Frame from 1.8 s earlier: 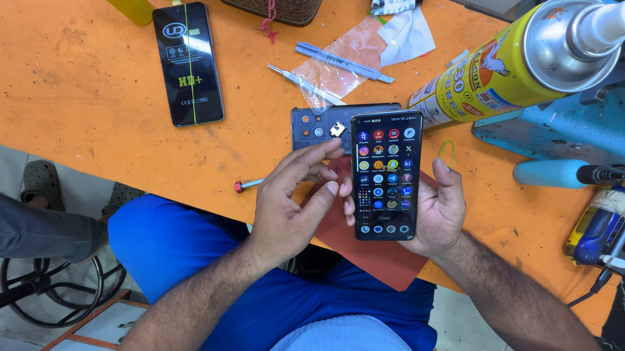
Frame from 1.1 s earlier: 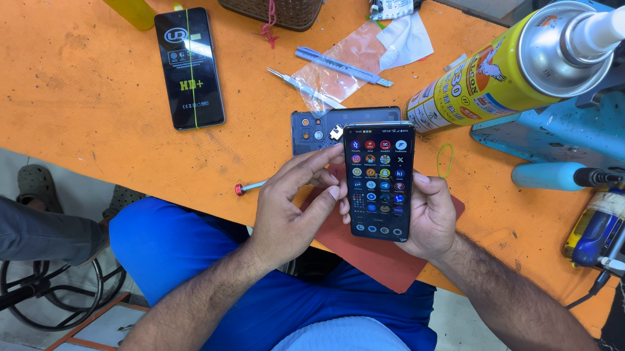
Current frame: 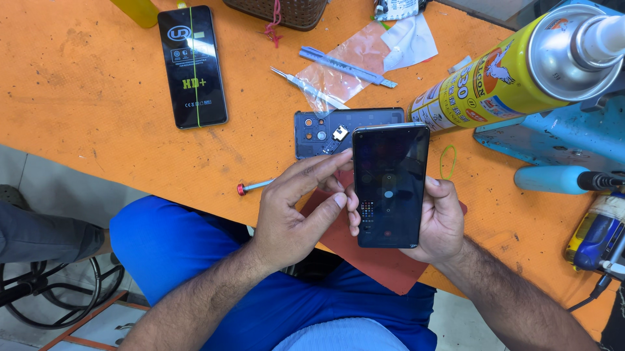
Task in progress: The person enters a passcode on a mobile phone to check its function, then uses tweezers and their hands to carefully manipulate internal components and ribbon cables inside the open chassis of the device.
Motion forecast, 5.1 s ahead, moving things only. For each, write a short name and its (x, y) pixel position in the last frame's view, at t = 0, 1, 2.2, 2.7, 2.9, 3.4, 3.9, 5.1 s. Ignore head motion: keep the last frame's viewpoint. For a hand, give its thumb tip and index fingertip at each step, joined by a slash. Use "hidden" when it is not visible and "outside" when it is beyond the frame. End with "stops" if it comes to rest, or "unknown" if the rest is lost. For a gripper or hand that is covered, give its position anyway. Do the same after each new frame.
smartphone with open back: (390, 186) (387, 183) (390, 181) (390, 182) (389, 184) (388, 185) (388, 186) (392, 243)
left hand: (339, 198)/(347, 154) (380, 232)/(388, 194) (385, 262)/(381, 236) (362, 238)/(365, 215) (357, 232)/(361, 210) (357, 232)/(358, 212) (359, 233)/(359, 211) (359, 244)/(360, 247)
right hand: (430, 172)/(363, 170) (444, 171)/(375, 165) (450, 173)/(379, 163) (450, 173)/(385, 160) (449, 173)/(375, 167) (449, 174)/(376, 166) (448, 176)/(379, 166) (513, 168)/(401, 156)

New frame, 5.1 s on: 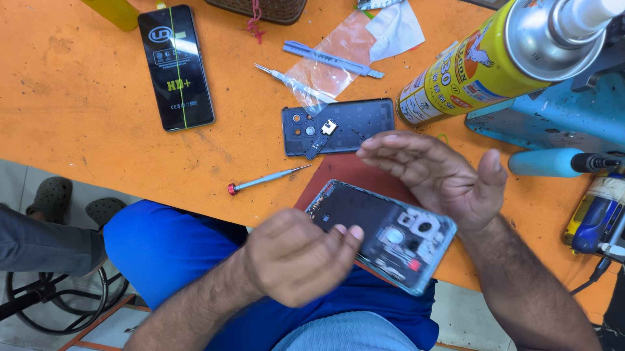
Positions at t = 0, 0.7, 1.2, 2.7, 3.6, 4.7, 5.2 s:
smartphone with open back: (381, 235) (376, 220) (370, 221) (376, 214) (376, 220) (371, 218) (370, 217)
left hand: (347, 237)/(348, 240) (348, 269)/(349, 252) (310, 220)/(308, 214) (393, 278)/(413, 265) (390, 284)/(409, 272) (320, 218)/(323, 199) (319, 216)/(324, 197)
right hand: (503, 151)/(389, 144) (399, 182)/(373, 167) (360, 210)/(352, 190) (421, 254)/(421, 242) (378, 217)/(373, 203) (359, 221)/(359, 200) (361, 220)/(359, 200)

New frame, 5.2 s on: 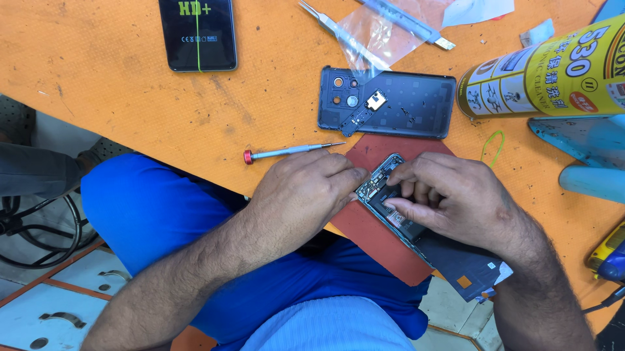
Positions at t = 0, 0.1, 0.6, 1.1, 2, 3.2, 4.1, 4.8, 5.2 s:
metal tweezers: (345, 36) (345, 36) (345, 36) (345, 36) (345, 36) (345, 36) (345, 36) (342, 47) (326, 42)
left hand: (352, 199)/(360, 178) (351, 200)/(361, 178) (352, 194)/(361, 174) (350, 195)/(364, 173) (351, 197)/(364, 170) (353, 199)/(366, 172) (353, 197)/(364, 174) (316, 40)/(321, 24) (279, 32)/(277, 27)
right hand: (394, 209)/(397, 186) (396, 208)/(398, 182) (403, 201)/(407, 162) (398, 200)/(404, 170) (391, 197)/(391, 179) (390, 196)/(393, 179) (398, 206)/(392, 194) (397, 205)/(397, 189) (401, 206)/(402, 189)

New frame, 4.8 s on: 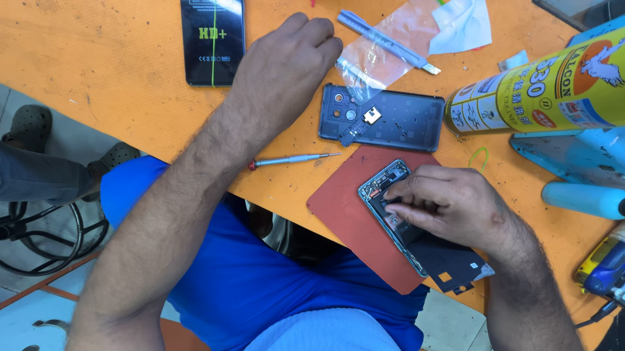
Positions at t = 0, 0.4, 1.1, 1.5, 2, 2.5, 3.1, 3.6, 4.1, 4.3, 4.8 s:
metal tweezers: (346, 66) (331, 62) (279, 206) (293, 197) (296, 189) (307, 202) (321, 213) (329, 245) (392, 273) stops
left hand: (322, 60)/(328, 47) (290, 52)/(289, 48) (318, 177)/(321, 167) (335, 191)/(336, 181) (347, 193)/(338, 180) (358, 201)/(351, 182) (365, 196)/(353, 186) (370, 213)/(373, 196) (404, 278)/(424, 265) (404, 278)/(421, 266) (403, 281)/(420, 268)
right hand: (393, 212)/(393, 196) (397, 212)/(398, 196) (396, 211)/(401, 197) (398, 200)/(407, 186) (399, 196)/(402, 172) (399, 199)/(401, 172) (398, 198)/(402, 175) (414, 225)/(409, 195) (418, 187)/(418, 170) (395, 190)/(396, 172) (387, 187)/(390, 172)

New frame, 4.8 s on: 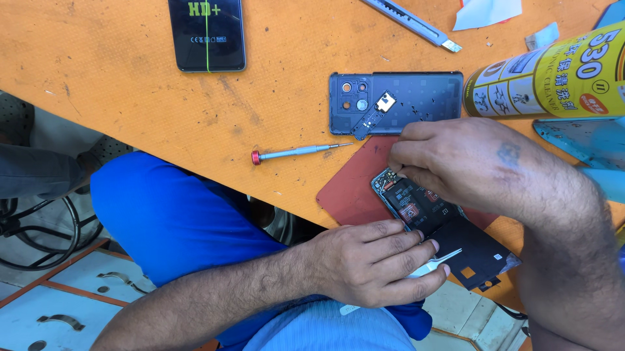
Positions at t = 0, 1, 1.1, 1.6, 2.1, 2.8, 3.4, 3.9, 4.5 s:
metal tweezers: (410, 276) (411, 280) (411, 281) (412, 292) (412, 294) (414, 297) (410, 299) stops
left hand: (421, 282)/(439, 269) (419, 283)/(437, 275) (417, 283)/(435, 277) (412, 291)/(428, 286) (411, 296)/(424, 287) (410, 298)/(424, 291) (416, 308)/(428, 297) (413, 306)/(427, 295) (410, 305)/(426, 299)
right hand: (401, 183)/(403, 166) (403, 178)/(401, 165) (401, 178)/(401, 165) (405, 170)/(401, 158) (401, 176)/(398, 161) (400, 181)/(409, 161) (416, 170)/(419, 150) (413, 187)/(410, 168) (412, 186)/(404, 166)

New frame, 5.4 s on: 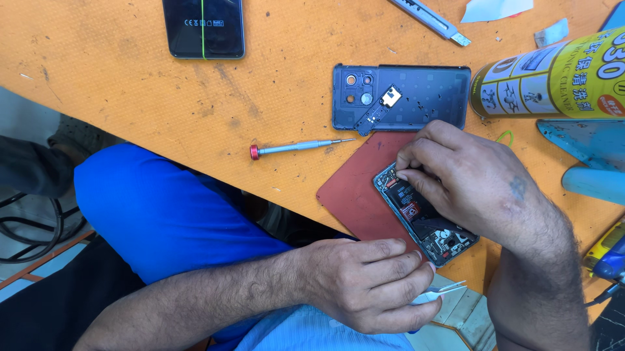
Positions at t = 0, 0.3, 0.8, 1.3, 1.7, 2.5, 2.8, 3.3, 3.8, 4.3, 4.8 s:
metal tweezers: (413, 299) (413, 299) (413, 299) (410, 295) (387, 267) (289, 212) (305, 209) (296, 198) (316, 204) (345, 241) (333, 245)
left hand: (414, 306)/(432, 299) (414, 305)/(432, 298) (410, 301)/(432, 297) (413, 301)/(431, 294) (411, 276)/(423, 263) (335, 183)/(343, 169) (344, 195)/(345, 175) (333, 193)/(339, 176) (358, 199)/(358, 185) (368, 219)/(365, 210) (368, 222)/(366, 213)
right hand: (407, 180)/(410, 164) (415, 181)/(414, 164) (421, 188)/(412, 171) (422, 189)/(411, 173) (426, 192)/(411, 177) (420, 193)/(416, 172) (415, 195)/(414, 174) (414, 203)/(402, 183) stops

